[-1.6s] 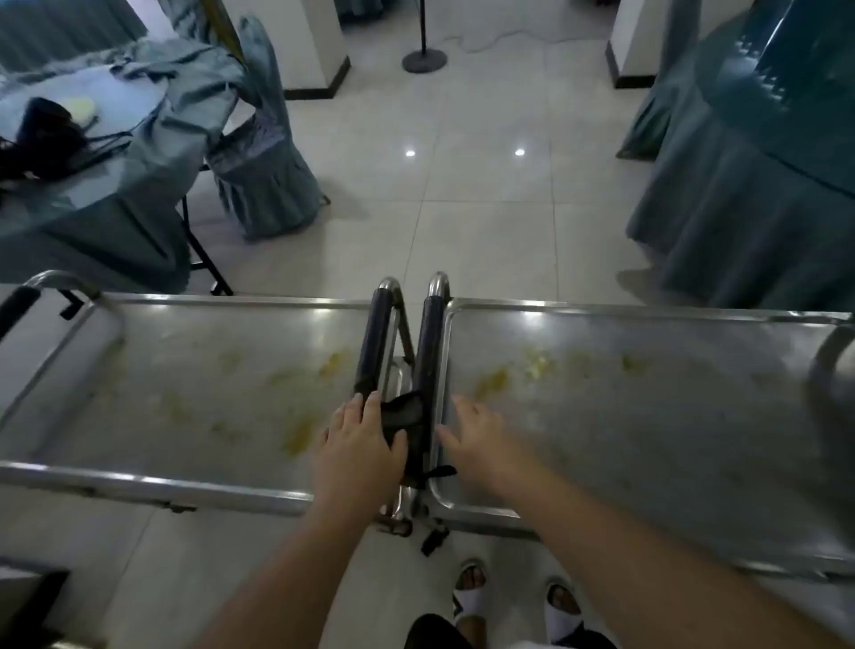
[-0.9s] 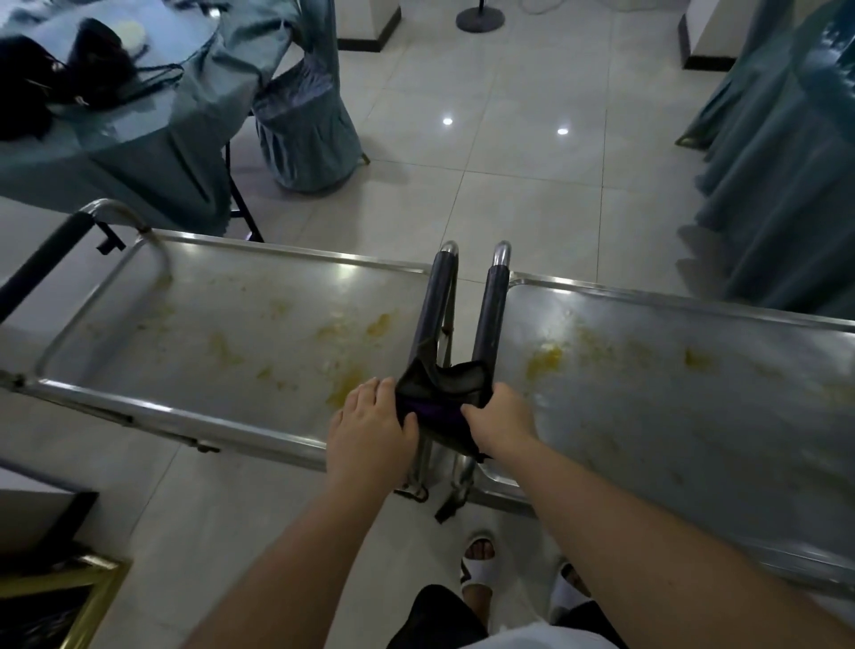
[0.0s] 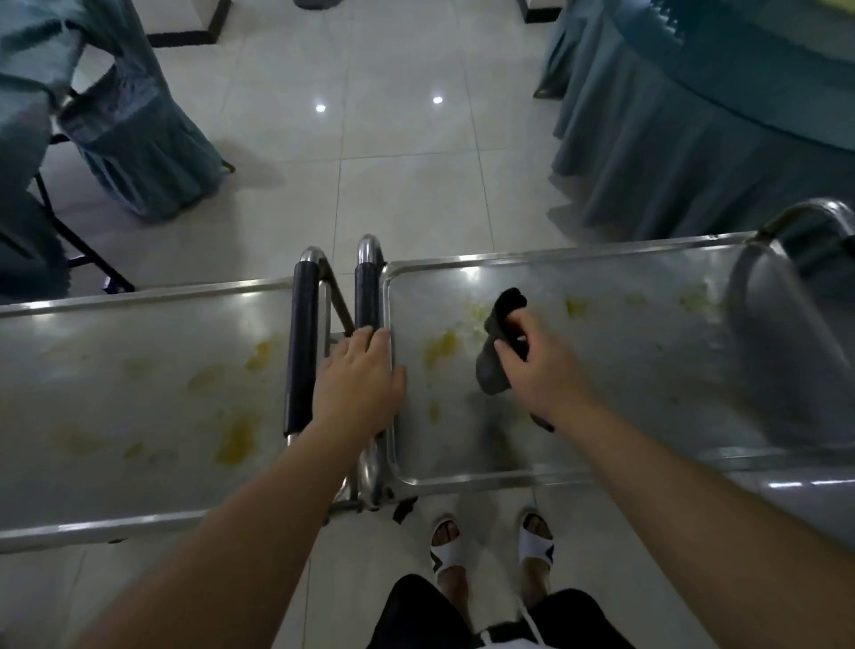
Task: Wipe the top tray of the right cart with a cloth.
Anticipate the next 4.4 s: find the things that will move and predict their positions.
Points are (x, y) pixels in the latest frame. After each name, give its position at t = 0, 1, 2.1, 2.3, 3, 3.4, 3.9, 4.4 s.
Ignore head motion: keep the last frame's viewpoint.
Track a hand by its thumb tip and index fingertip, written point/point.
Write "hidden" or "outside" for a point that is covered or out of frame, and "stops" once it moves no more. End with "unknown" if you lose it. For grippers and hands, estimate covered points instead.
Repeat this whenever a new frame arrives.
dark cleaning cloth: (504, 348) (437, 432) (447, 331) (470, 405) (531, 419) (495, 307) (515, 327) (580, 406)
left hand: (400, 360)/(384, 329) (404, 317)/(378, 283) (396, 322)/(378, 283) (396, 320)/(378, 283) (410, 314)/(381, 282) (405, 310)/(380, 284) (410, 315)/(385, 285) (410, 315)/(385, 286)
right hand: (498, 340)/(501, 323) (402, 456)/(403, 421) (416, 355)/(416, 327) (441, 436)/(437, 399) (500, 443)/(498, 404) (463, 325)/(464, 299) (483, 348)/(482, 321) (548, 431)/(543, 395)

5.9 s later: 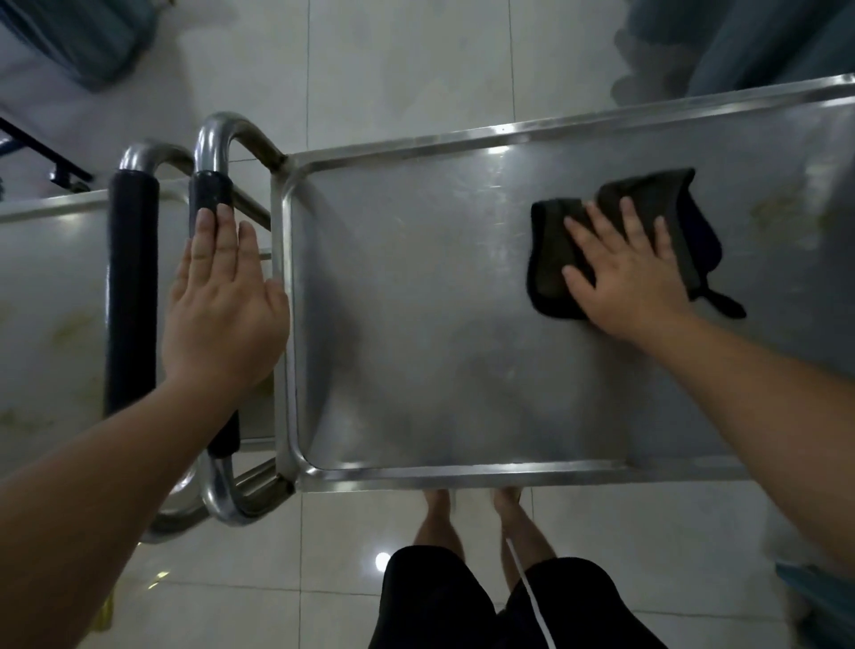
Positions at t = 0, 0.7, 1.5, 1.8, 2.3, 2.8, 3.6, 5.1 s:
dark cleaning cloth: (624, 245) (647, 385) (478, 417) (661, 349) (333, 374) (644, 272) (524, 228) (551, 144)
right hand: (570, 269)/(575, 223) (596, 402)/(608, 352) (434, 441)/(437, 389) (603, 344)/(637, 305) (277, 428)/(271, 383) (585, 256)/(629, 228) (476, 255)/(484, 212) (484, 127)/(525, 108)

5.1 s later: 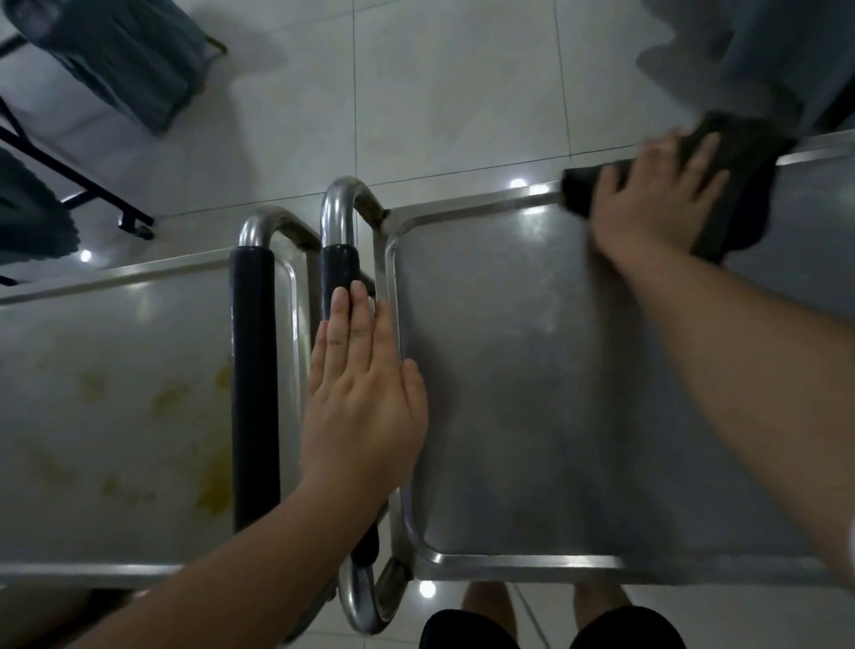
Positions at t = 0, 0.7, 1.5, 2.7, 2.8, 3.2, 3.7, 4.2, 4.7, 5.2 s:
dark cleaning cloth: (688, 185) (450, 380) (741, 470) outside outside (776, 519) outside outside (824, 420) outside
left hand: (405, 352)/(371, 291) (401, 351)/(366, 291) (408, 355)/(383, 294) (750, 448)/(714, 395) (740, 451)/(703, 400) (772, 398)/(736, 349) (740, 379)/(702, 333) (718, 386)/(671, 337) (689, 391)/(649, 338) (693, 392)/(651, 338)
right hand: (610, 171)/(649, 146) (394, 444)/(391, 377) (682, 474)/(692, 416) outside outside (717, 567)/(702, 502) (830, 541)/(824, 473) outside (770, 461)/(761, 394) outside

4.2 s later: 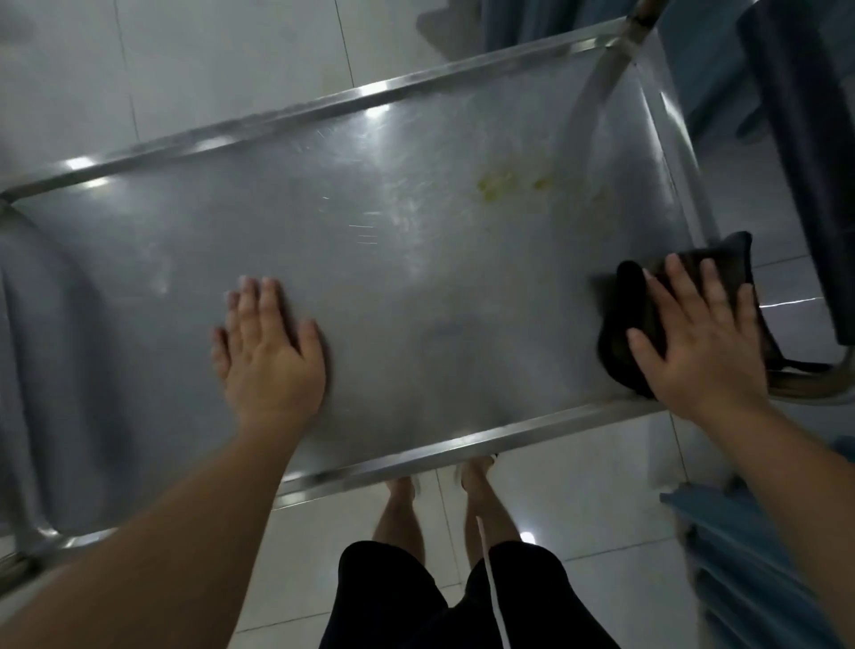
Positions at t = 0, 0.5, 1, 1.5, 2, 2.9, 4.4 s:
dark cleaning cloth: (688, 318) (395, 335) (658, 198) (341, 253) (598, 173) (598, 105) (657, 285)
left hand: (301, 320)/(261, 282) (289, 329)/(249, 286) (290, 330)/(249, 286) (287, 328)/(250, 295) (291, 331)/(251, 286) stops
right hand: (637, 327)/(653, 273) (350, 379)/(340, 321) (590, 206)/(619, 168) (310, 308)/(286, 262) (539, 157)/(583, 138) (544, 96)/(587, 60) (607, 302)/(625, 243)

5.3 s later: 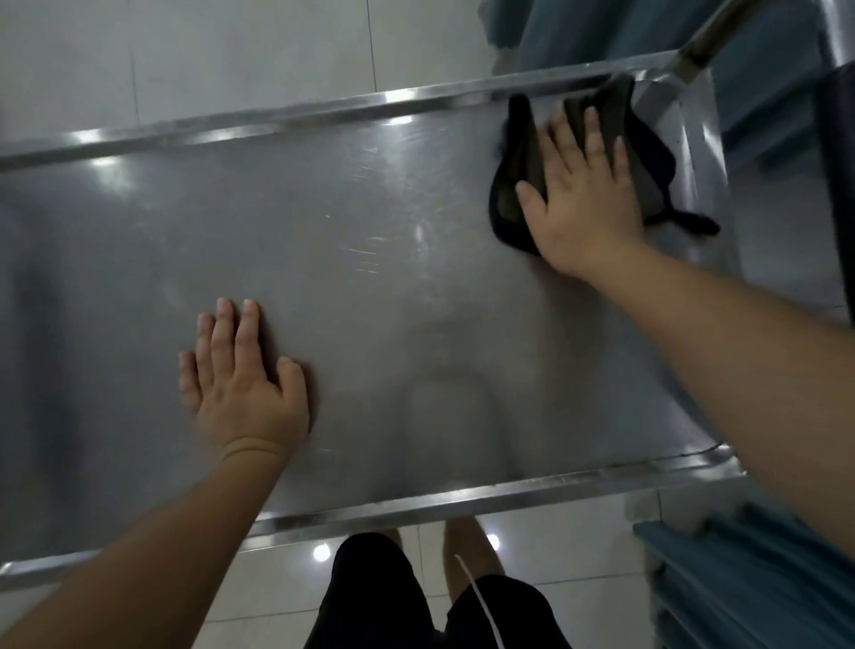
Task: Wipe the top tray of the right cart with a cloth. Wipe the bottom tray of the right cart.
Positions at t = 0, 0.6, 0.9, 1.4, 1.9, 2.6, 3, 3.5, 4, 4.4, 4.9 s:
dark cleaning cloth: (583, 167) (536, 306) (482, 121) (474, 455) (381, 147) (391, 446) (394, 502) (338, 574) outside outside outside
left hand: (281, 362)/(239, 304) (285, 364)/(242, 309) (285, 361)/(238, 305) (289, 368)/(245, 311) (291, 369)/(248, 312) (276, 367)/(248, 310) (272, 382)/(252, 313) (211, 566)/(225, 481) outside outside outside
right hand: (525, 182)/(546, 126) (482, 335)/(484, 272) (426, 121)/(472, 55) (426, 499)/(440, 428) (326, 171)/(345, 101) (318, 491)/(357, 411) (343, 546)/(340, 494) (315, 576)/(341, 571) outside outside outside

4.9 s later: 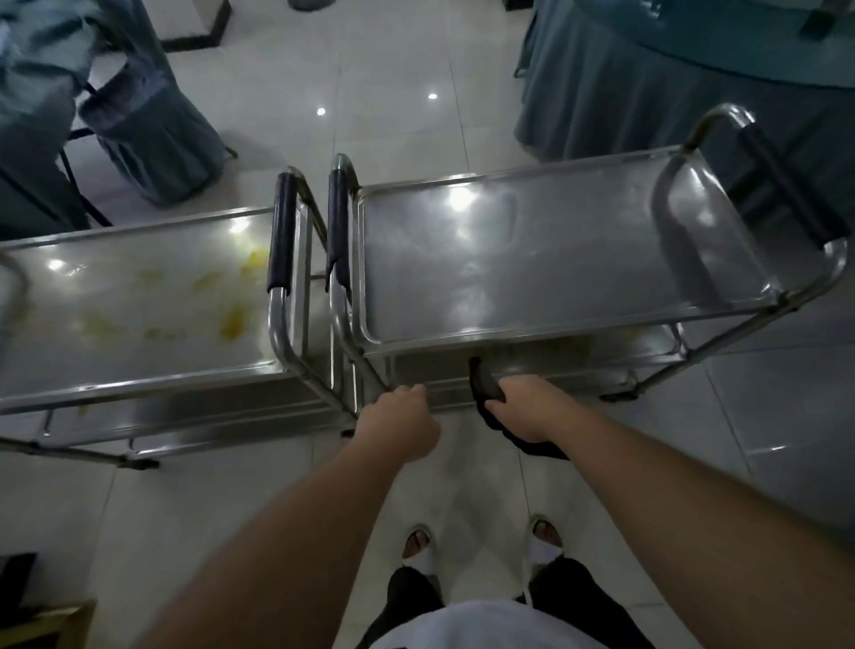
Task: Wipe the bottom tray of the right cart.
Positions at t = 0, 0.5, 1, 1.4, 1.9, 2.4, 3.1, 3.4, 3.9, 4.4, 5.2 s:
dark cleaning cloth: (496, 407) (467, 422) (454, 409) (420, 364) (410, 366) (541, 351) (470, 327) (477, 323) (410, 370) (402, 352) (489, 358)
left hand: (427, 419)/(421, 400) (407, 443)/(396, 421) (404, 420)/(393, 408) (384, 379)/(377, 382) (382, 374)/(384, 378) (379, 373)/(380, 378) (380, 374)/(380, 380) (380, 373)/(379, 379) (381, 373)/(383, 378) (379, 372)/(380, 378) (421, 426)/(416, 421)
right hand: (485, 401)/(496, 404) (451, 414)/(460, 416) (447, 400)/(456, 409) (412, 361)/(421, 363) (385, 378)/(381, 360) (521, 343)/(539, 332) (451, 326)/(455, 321) (449, 315)/(469, 304) (392, 386)/(379, 369) (383, 364)/(378, 344) (471, 365)/(469, 344)

